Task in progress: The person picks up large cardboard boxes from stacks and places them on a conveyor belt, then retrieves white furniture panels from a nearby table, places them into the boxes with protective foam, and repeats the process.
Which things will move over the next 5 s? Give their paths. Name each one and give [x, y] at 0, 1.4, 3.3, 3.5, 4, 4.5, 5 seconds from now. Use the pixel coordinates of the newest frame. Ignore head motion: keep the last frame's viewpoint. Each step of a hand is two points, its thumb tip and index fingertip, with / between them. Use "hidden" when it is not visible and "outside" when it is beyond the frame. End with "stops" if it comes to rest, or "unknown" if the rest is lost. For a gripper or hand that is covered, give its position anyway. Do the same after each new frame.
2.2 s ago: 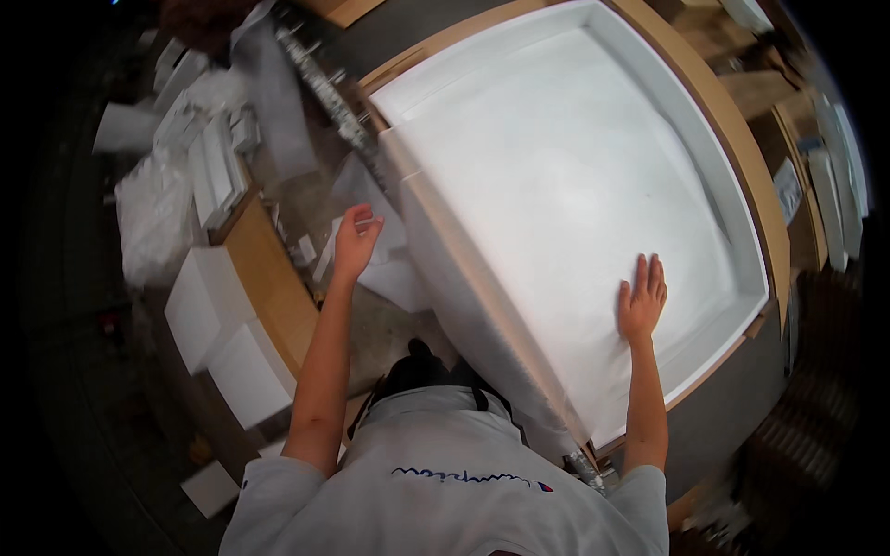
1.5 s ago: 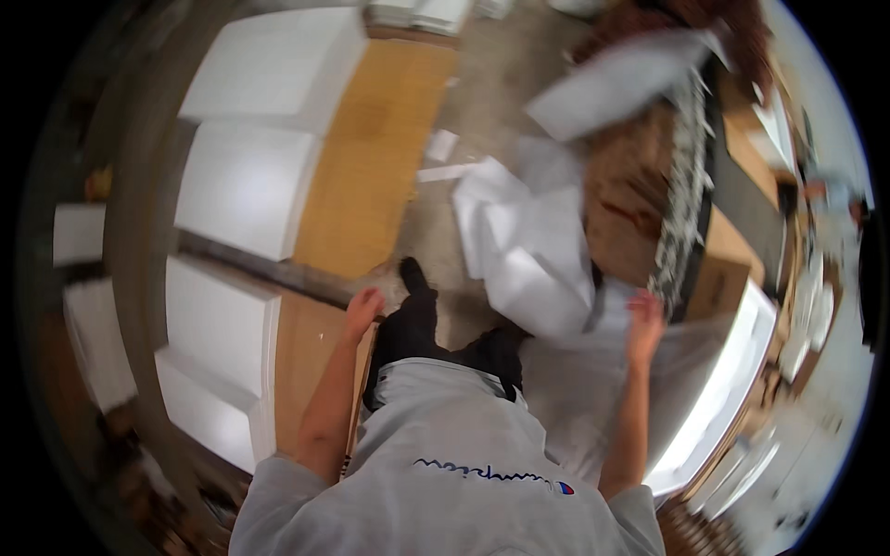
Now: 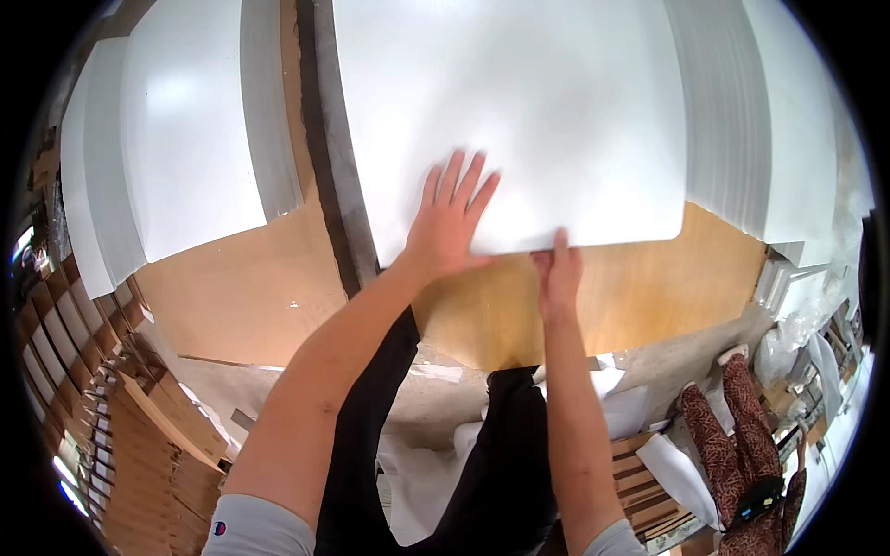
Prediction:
white furniture panel: [512, 118] hidden outside outside outside outside outside
right hand: [561, 231]/[556, 224] [433, 495]/[429, 485] outside outside outside outside outside

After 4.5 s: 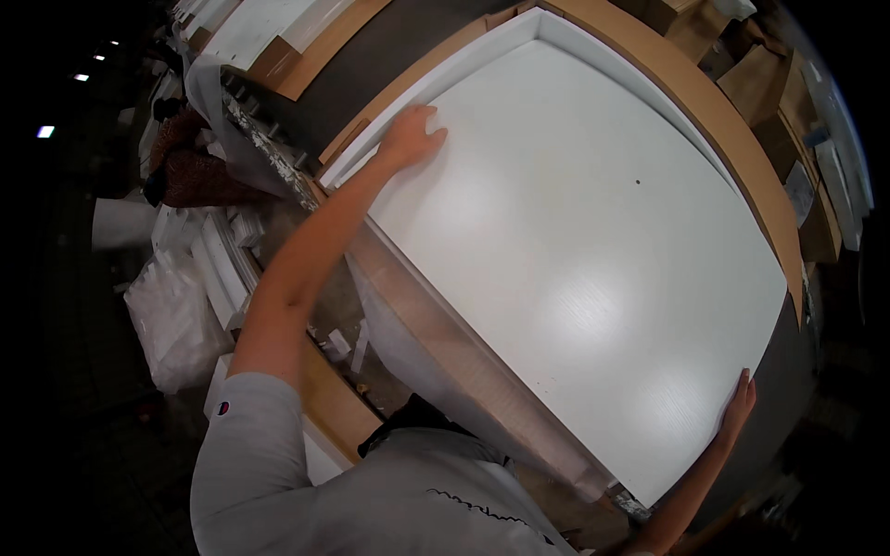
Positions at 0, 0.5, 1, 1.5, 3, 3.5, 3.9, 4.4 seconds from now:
white furniture panel: [577, 257] [578, 243] [586, 236] [572, 234] [563, 192] stops
translucent foam sheet: [445, 354] [436, 375] [424, 387] [442, 424] [417, 350] [402, 324] [413, 311] [437, 318]
left hand: [444, 127]/[434, 108] [402, 264]/[396, 236] [412, 273]/[396, 253] [417, 265]/[413, 235] [321, 365]/[332, 339] [229, 344]/[227, 324] [284, 343]/[284, 340] [392, 418]/[394, 417]
right hand: [747, 372]/[737, 372] [751, 363]/[743, 359] [760, 349]/[753, 344] [706, 338]/[706, 337] [435, 414]/[459, 403] [385, 413]/[404, 403] [400, 416]/[414, 406] [450, 471]/[457, 465]

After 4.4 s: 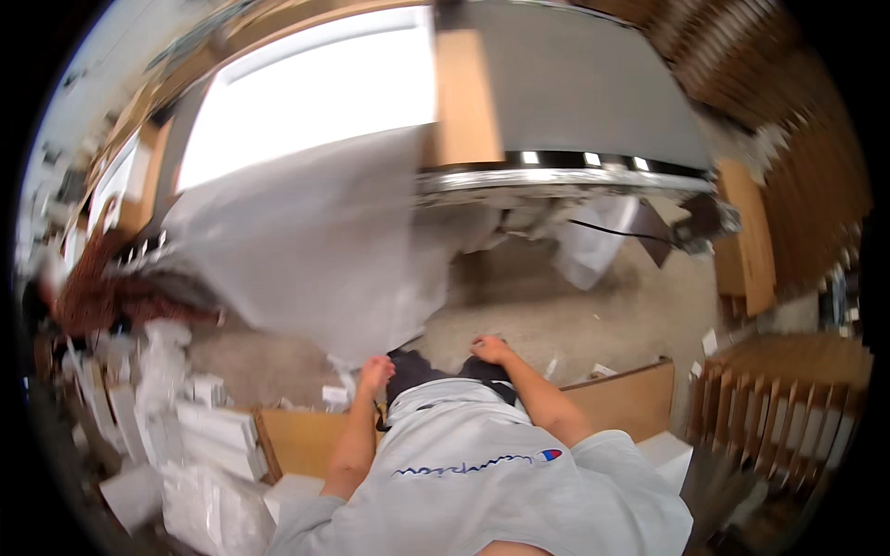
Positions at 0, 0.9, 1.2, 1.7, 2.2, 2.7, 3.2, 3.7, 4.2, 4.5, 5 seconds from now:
large foam-lined cardboard box: hidden [739, 223] [739, 223] [739, 223] [739, 223] [730, 216] [759, 167] [797, 141] [726, 195] [728, 211] [739, 175]
left hand: [382, 361]/[385, 362] [649, 271]/[641, 269] [690, 266]/[684, 269] [669, 257]/[663, 261] [729, 189]/[723, 190] [709, 167]/[701, 164] [764, 139]/[761, 135] [820, 174]/[820, 175] [786, 227]/[784, 222] [738, 327]/[732, 338] [750, 256]/[734, 247]
right hand: [472, 350]/[475, 344] [600, 417]/[593, 416] [656, 374]/[651, 373] [767, 309]/[767, 306] [732, 305]/[725, 310] [738, 304]/[731, 305] [766, 269]/[767, 268] [751, 142]/[746, 140] [719, 161]/[703, 147] [736, 195]/[727, 202] [754, 144]/[743, 136]

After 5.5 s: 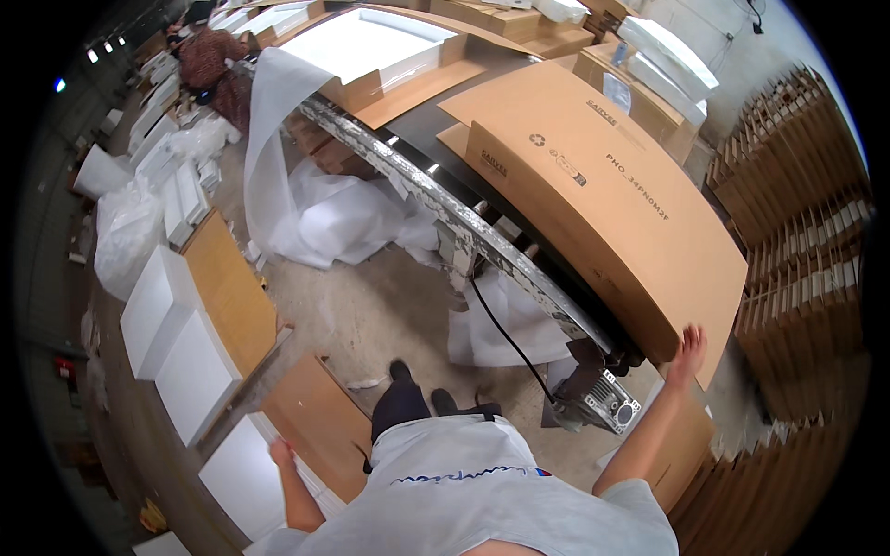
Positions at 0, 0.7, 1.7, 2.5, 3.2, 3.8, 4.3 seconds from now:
large foam-lined cardboard box: [598, 202] [567, 153] [593, 120] [582, 150] [571, 148] [508, 133] [379, 111]
white styrofoam strip: hidden hidden [573, 193] [565, 190] [530, 211] hidden hidden
left hand: [275, 433]/[284, 439] [437, 143]/[439, 153] [462, 154]/[457, 142] [464, 149]/[457, 138] [493, 177]/[479, 181] [430, 181]/[430, 176] [323, 432]/[327, 433]
right hand: [700, 336]/[698, 327] [579, 258]/[584, 256] [672, 105]/[691, 104] [576, 202]/[587, 191] [539, 231]/[540, 244] [510, 180]/[512, 173] [339, 281]/[338, 280]

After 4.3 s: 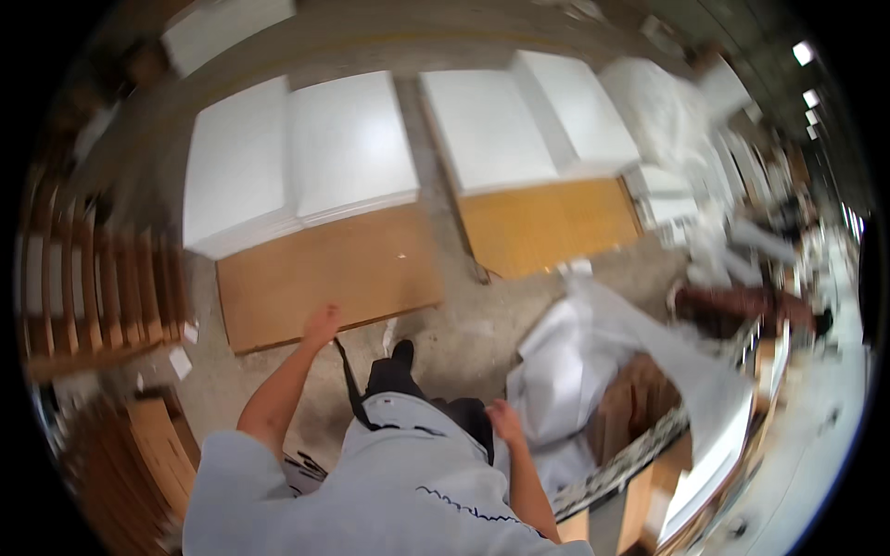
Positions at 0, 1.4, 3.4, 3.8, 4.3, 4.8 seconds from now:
white furniture panel: [350, 143] [352, 190] outside outside outside [507, 551]
large foam-lined cardboard box: [612, 528] [612, 528] [612, 528] [612, 528] [612, 528] outside
left hand: [333, 318]/[331, 316] [355, 235]/[362, 242] outside outside outside [594, 534]/[613, 531]
right hand: [486, 408]/[490, 400] [399, 241]/[391, 223] [204, 503]/[204, 476] outside outside outside

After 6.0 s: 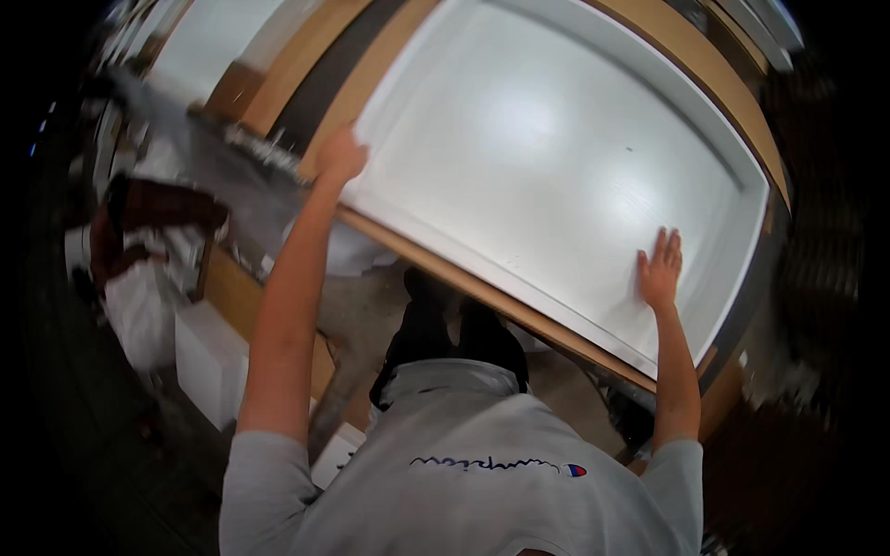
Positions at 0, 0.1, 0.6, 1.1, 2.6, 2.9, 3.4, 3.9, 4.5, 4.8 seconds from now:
large foam-lined cardboard box: [549, 181] [523, 199] [415, 171] stops
translucent foam sheet: [348, 247] [348, 247] [348, 247] [350, 228] [261, 261] [272, 260] [271, 243] [277, 243] [247, 259] [241, 251]
left hand: [368, 148]/[352, 132] [352, 138]/[343, 119] [340, 345]/[342, 350] [338, 349]/[325, 343] [244, 268]/[254, 267] [258, 281]/[271, 277] [260, 291]/[272, 287] [196, 272]/[199, 270] [84, 349]/[85, 341] [105, 298]/[105, 290]
right hand: [644, 254]/[665, 231] [658, 254]/[671, 237] [369, 307]/[373, 293] [377, 226]/[388, 218] [279, 339]/[274, 320] [300, 318]/[313, 302] [293, 249]/[294, 252] [325, 285]/[336, 274] [474, 363]/[477, 367] [370, 304]/[393, 294]

